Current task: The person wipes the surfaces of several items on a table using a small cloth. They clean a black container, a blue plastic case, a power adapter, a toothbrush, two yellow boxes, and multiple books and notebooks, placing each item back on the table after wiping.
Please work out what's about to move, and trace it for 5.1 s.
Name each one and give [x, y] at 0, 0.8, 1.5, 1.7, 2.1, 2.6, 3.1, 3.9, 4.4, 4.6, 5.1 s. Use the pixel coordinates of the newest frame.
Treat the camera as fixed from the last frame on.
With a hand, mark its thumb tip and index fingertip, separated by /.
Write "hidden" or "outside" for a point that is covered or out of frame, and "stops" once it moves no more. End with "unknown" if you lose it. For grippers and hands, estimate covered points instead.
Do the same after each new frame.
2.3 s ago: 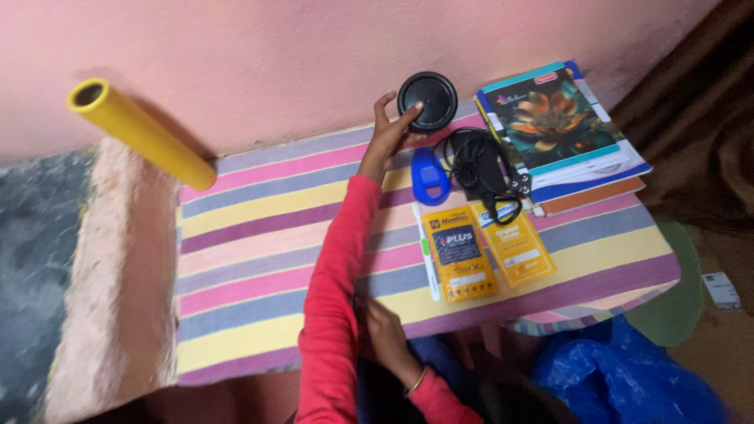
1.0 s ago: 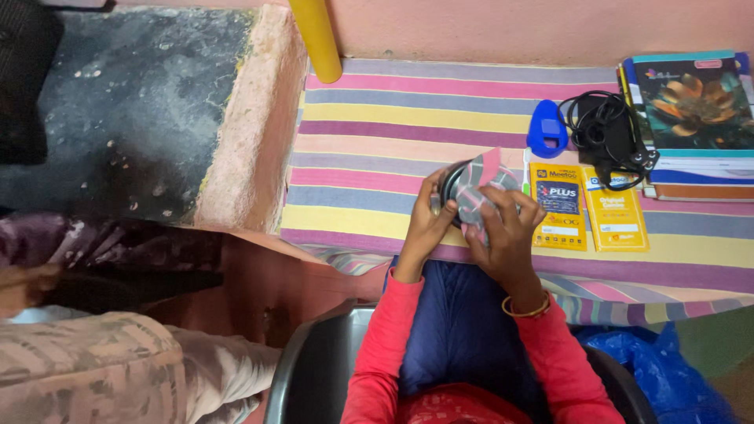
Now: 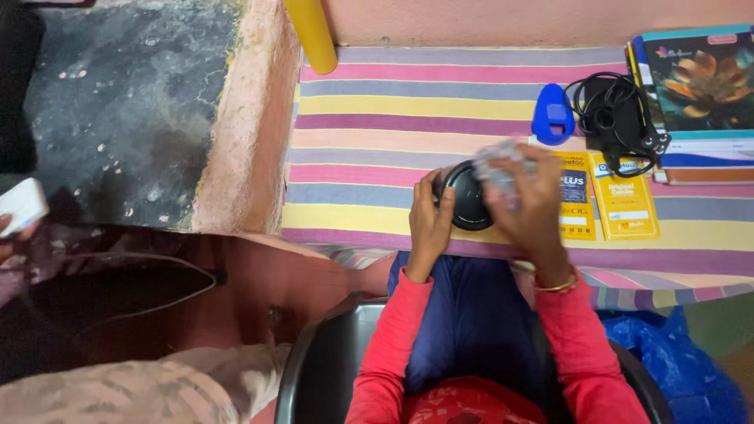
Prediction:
black round container: [467, 197] [461, 191] [482, 210] [507, 206] [490, 187] [480, 195] [486, 214] [511, 218] [500, 210] [510, 230] [520, 200]
grey and pink checked cloth: [503, 171] [489, 212] [526, 191] [535, 178] [522, 211] [521, 203] [524, 209] [553, 211] [540, 198] [540, 186] [518, 249]
left hand: [448, 188]/[437, 169] [437, 185]/[426, 165] [436, 182]/[460, 175] [477, 202]/[471, 172] [481, 205]/[470, 165] [452, 203]/[454, 188] [455, 207]/[463, 184] [497, 252]/[476, 187] [486, 227]/[472, 183] [485, 233]/[485, 192] [529, 245]/[485, 163]
right hand: [486, 193]/[493, 168] [484, 239]/[481, 213] [535, 211]/[535, 197] [559, 198]/[554, 180] [533, 215]/[542, 176] [475, 233]/[513, 202] [537, 197]/[504, 173] [574, 213]/[542, 180] [543, 212]/[531, 183] [573, 190]/[529, 175] [556, 191]/[529, 173]

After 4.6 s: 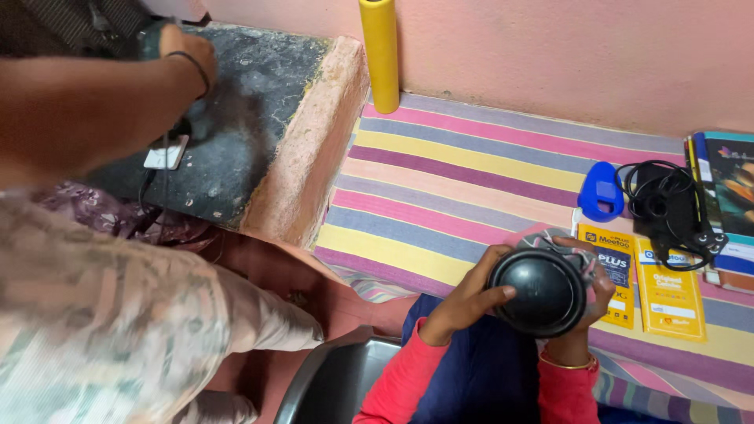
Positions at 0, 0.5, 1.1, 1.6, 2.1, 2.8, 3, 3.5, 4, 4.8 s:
black round container: [537, 291] [551, 263] [522, 241] [478, 177] [427, 112] [424, 106] stops
blue plastic case: [601, 191] [601, 191] [601, 191] [601, 191] [601, 191] [601, 191] [601, 191] [618, 192] [565, 182] [531, 270]
grey and pink checked cloth: [574, 256] [543, 315] [532, 291] [502, 273] [483, 270] [484, 265] [488, 270] [463, 255] [511, 284] [655, 238]
left hand: [512, 288]/[518, 249] [554, 308]/[522, 222] [533, 267]/[495, 208] [503, 199]/[457, 156] [454, 114]/[415, 95] [462, 120]/[434, 93] [522, 148]/[523, 135] [623, 224]/[608, 161] [549, 228]/[542, 168] [519, 324]/[499, 233]
right hand: [607, 266]/[565, 242] [590, 265]/[565, 242] [573, 280]/[549, 250] [530, 267]/[520, 251] [489, 259]/[487, 241] [488, 258]/[488, 240] [491, 260]/[491, 244] [483, 276]/[495, 263] [533, 280]/[540, 267] [675, 252]/[685, 235]

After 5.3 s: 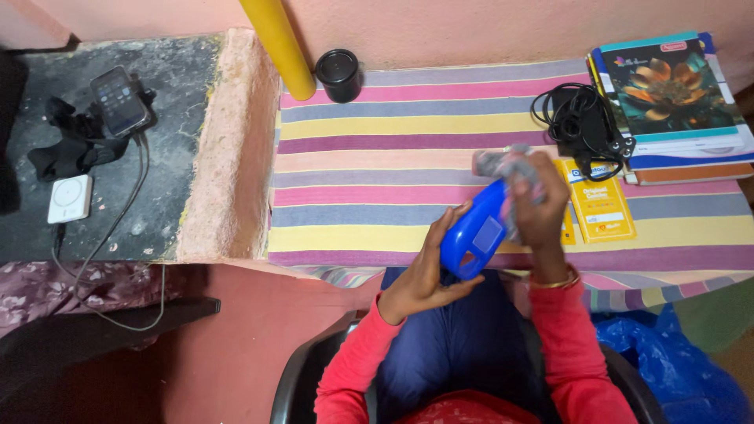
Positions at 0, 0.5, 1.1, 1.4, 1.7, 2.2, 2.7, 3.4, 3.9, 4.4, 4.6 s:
blue plastic case: [476, 231] [476, 204] [507, 188] [492, 223] [500, 215] [532, 193] [495, 220] [465, 215] [447, 221] [459, 237] [446, 217]
grey and pink checked cloth: [508, 177] [490, 242] [477, 239] [541, 175] [538, 220] [472, 223] [499, 275] [480, 259] [536, 206] [492, 205] [464, 239]
left hand: [480, 282]/[448, 208] [478, 261]/[428, 189] [486, 269]/[449, 209] [483, 280]/[448, 229] [466, 255]/[436, 199] [473, 248]/[468, 216] [441, 231]/[449, 206] [472, 242]/[452, 193] [421, 225]/[455, 212] [437, 239]/[458, 240] [423, 228]/[457, 223]
right hand: [520, 173]/[514, 157] [480, 253]/[486, 230] [458, 250]/[464, 227] [555, 166]/[547, 153] [564, 189]/[554, 176] [468, 244]/[475, 215] [536, 217]/[533, 197] [473, 230]/[472, 213] [537, 211]/[557, 191] [488, 206]/[495, 182] [469, 262]/[464, 239]

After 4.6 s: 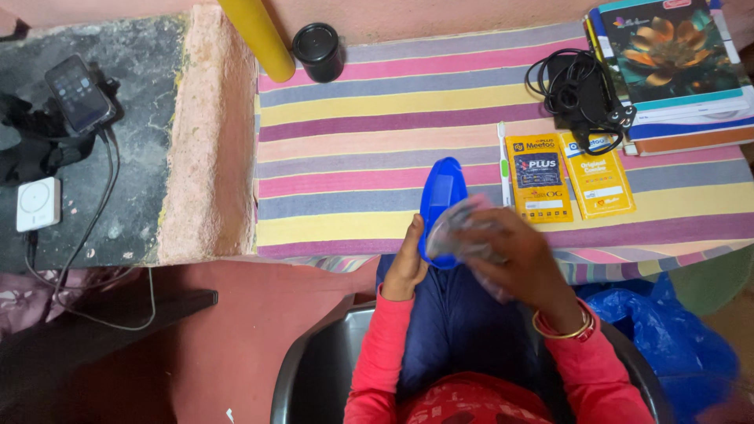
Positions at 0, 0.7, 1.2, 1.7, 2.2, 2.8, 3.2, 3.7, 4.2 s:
blue plastic case: [443, 206] [449, 214] [435, 210] [289, 112] [283, 97] [284, 107] stops
grey and pink checked cloth: [463, 233] [467, 237] [461, 215] [434, 219] [434, 216] [434, 222] [431, 218] [434, 215] [432, 212]
left hand: [419, 219]/[455, 211] [433, 224]/[459, 214] [424, 213]/[441, 203] [316, 118]/[269, 118] [305, 103]/[268, 106] [485, 106]/[470, 87] [627, 96]/[596, 46] [629, 81]/[587, 26] [617, 82]/[589, 23]
right hand: [468, 257]/[463, 233] [458, 253]/[448, 231] [456, 206]/[457, 185] [433, 212]/[435, 197] [434, 217]/[436, 200] [431, 222]/[436, 205] [428, 225]/[433, 206] stops

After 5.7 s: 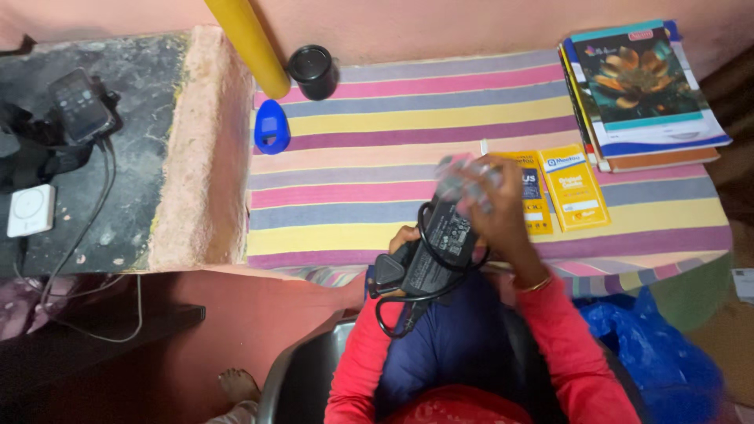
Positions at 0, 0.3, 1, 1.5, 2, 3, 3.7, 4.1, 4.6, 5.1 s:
black power adapter with cable: [436, 251] [432, 219] [442, 217] [438, 210] [435, 217] [466, 205] [477, 202] [467, 207] [451, 205] [436, 192]
grey and pink checked cloth: [464, 181] [455, 220] [447, 238] [443, 256] [478, 252] [469, 281] [460, 273] [488, 285] [494, 226] [519, 232]
left hand: [417, 230]/[448, 209] [412, 222]/[441, 210] [416, 222]/[441, 209] [412, 216]/[434, 188] [415, 223]/[421, 173] [479, 197]/[465, 147] [455, 208]/[442, 183] [446, 238]/[448, 200] [432, 231]/[435, 192] [428, 215]/[425, 189]
right hand: [461, 194]/[457, 168] [462, 228]/[457, 204] [440, 240]/[440, 228] [438, 283]/[428, 259] [472, 261]/[459, 236] [482, 246]/[478, 215] [493, 239]/[483, 205] [508, 218]/[492, 215] [490, 221]/[502, 188] [510, 250]/[518, 217]

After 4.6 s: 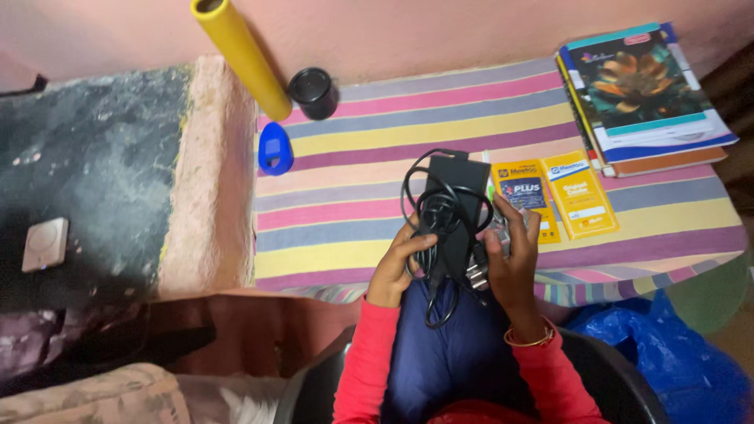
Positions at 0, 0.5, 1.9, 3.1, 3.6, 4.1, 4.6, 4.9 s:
black power adapter with cable: [451, 216] [436, 204] [431, 216] [425, 220] [399, 214] [351, 180] [331, 156] [327, 153]
grey and pink checked cloth: [495, 236] [519, 242] [444, 169] [445, 167] [470, 188] [410, 209] [387, 181] [370, 172]
left hand: [433, 242]/[435, 204] [428, 226]/[425, 201] [443, 237]/[412, 216] [433, 247]/[411, 217] [396, 239]/[381, 219] [346, 194]/[341, 187] [326, 162]/[324, 159] [324, 151]/[314, 152]
right hand: [491, 231]/[501, 198] [511, 260]/[517, 227] [461, 183]/[451, 149] [440, 152]/[424, 127] [480, 175]/[474, 164] [394, 187]/[395, 187] [368, 163]/[367, 161] [356, 152]/[359, 148]

